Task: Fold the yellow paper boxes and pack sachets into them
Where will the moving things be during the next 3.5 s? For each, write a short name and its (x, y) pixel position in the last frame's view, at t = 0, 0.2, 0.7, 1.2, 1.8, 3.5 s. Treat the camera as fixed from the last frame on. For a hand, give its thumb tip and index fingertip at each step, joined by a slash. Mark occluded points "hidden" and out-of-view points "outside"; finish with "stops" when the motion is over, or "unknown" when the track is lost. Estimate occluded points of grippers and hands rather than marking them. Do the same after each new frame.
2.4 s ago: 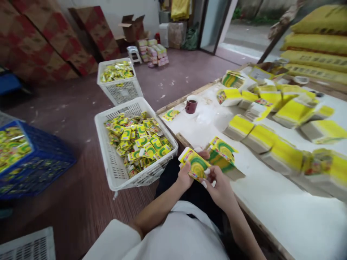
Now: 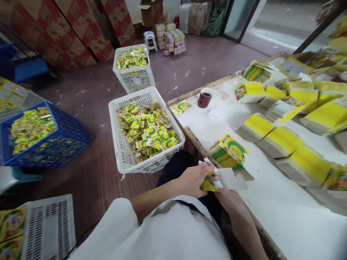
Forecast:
yellow paper box: (213, 181) (209, 173) (205, 169) (205, 166) (211, 166) hidden
yellow paper box: (234, 148) (234, 148) (234, 148) (234, 148) (234, 148) (203, 155)
left hand: (208, 191)/(217, 172) (208, 189)/(215, 170) (205, 180)/(204, 162) (205, 175)/(205, 158) (209, 176)/(208, 158) (192, 149)/(201, 146)
right hand: (212, 175)/(206, 163) (206, 181)/(212, 161) (215, 178)/(207, 167) (212, 174)/(209, 165) (216, 174)/(229, 157) (204, 167)/(206, 163)

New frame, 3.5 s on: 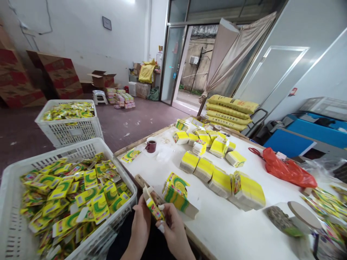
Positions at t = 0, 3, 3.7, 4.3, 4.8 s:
yellow paper box: (153, 207) (159, 229) (159, 224) (161, 218) hidden
left hand: (139, 204)/(151, 197) (163, 244)/(159, 222) (159, 243)/(159, 215) (158, 228)/(153, 207) (155, 219)/(148, 202)
right hand: (157, 222)/(159, 215) (164, 230)/(158, 219) (169, 231)/(161, 223) (167, 225)/(174, 201) (185, 198)/(188, 194)

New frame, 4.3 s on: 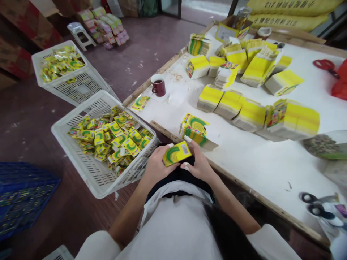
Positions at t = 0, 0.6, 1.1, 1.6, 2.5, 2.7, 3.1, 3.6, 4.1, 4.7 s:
yellow paper box: (195, 124) (195, 125) (159, 152) (166, 171) (177, 157) (179, 162) (177, 160) (177, 161) (171, 154) hidden
left hand: (175, 160)/(168, 146) (171, 154)/(163, 142) (152, 143)/(163, 143) (163, 155)/(171, 147) (177, 163)/(173, 146) (178, 166)/(177, 149) (181, 165)/(179, 149) (175, 169)/(177, 159) (170, 159)/(167, 146) (164, 150)/(159, 141)
right hand: (183, 158)/(188, 140) (200, 136)/(204, 133) (166, 167)/(172, 154) (185, 160)/(176, 164) (188, 149)/(171, 150) (178, 155)/(171, 147) (180, 160)/(174, 149) (183, 166)/(177, 161) (184, 155)/(188, 136) (204, 133)/(201, 129)

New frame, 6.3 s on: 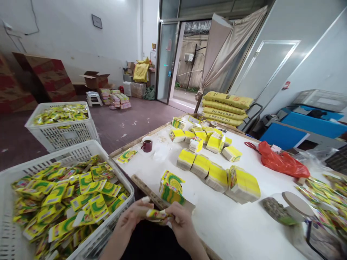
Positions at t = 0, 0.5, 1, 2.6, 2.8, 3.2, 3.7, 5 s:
yellow paper box: (157, 215) (159, 229) (159, 230) (95, 200) stops
yellow paper box: (173, 181) (173, 181) (173, 181) (174, 181) (174, 180) (173, 182) (138, 216) (150, 219)
right hand: (168, 218)/(162, 221) (162, 216)/(157, 205) (162, 222)/(154, 208) (184, 189)/(182, 187) (184, 190)/(181, 189) (180, 192)/(181, 189) (147, 241)/(154, 230) (156, 223)/(156, 220)

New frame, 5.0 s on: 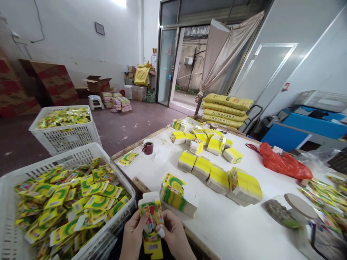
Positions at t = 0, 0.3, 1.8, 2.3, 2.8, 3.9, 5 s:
yellow paper box: (151, 222) (149, 242) (160, 229) (157, 227) (156, 230) (160, 229) (102, 204)
left hand: (150, 214)/(151, 212) (135, 207)/(148, 203) (159, 245)/(163, 222) (155, 237)/(157, 216) (154, 244)/(158, 223) (161, 241)/(161, 220) (148, 223)/(148, 212)
right hand: (157, 226)/(158, 223) (162, 235)/(155, 239) (157, 230)/(156, 212) (163, 226)/(165, 204) (163, 247)/(155, 232) (159, 223)/(161, 215) (182, 197)/(181, 188)

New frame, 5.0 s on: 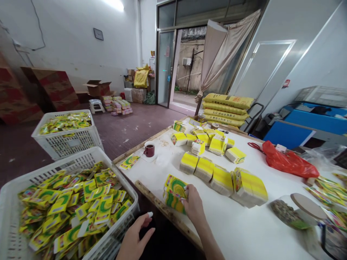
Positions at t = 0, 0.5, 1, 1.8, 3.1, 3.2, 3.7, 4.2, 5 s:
yellow paper box: (177, 188) (142, 219) (153, 217) (155, 240) (157, 228) (157, 231) (148, 213) (100, 208) (100, 208)
yellow paper box: hidden (177, 187) (177, 187) (177, 187) (177, 187) (177, 187) (177, 187) (177, 188) (140, 224)
left hand: (152, 227)/(151, 215) (135, 210)/(151, 207) (141, 214)/(149, 210) (150, 239)/(150, 208) (154, 243)/(152, 219) (154, 245)/(154, 220) (147, 221)/(139, 205) (141, 218)/(132, 208) (132, 218)/(146, 210)
right hand: (185, 199)/(184, 190) (149, 247)/(154, 225) (156, 231)/(160, 221) (170, 226)/(163, 235) (170, 232)/(161, 216) (172, 230)/(162, 226) (170, 220)/(175, 197) (188, 197)/(185, 186) outside/(151, 225)

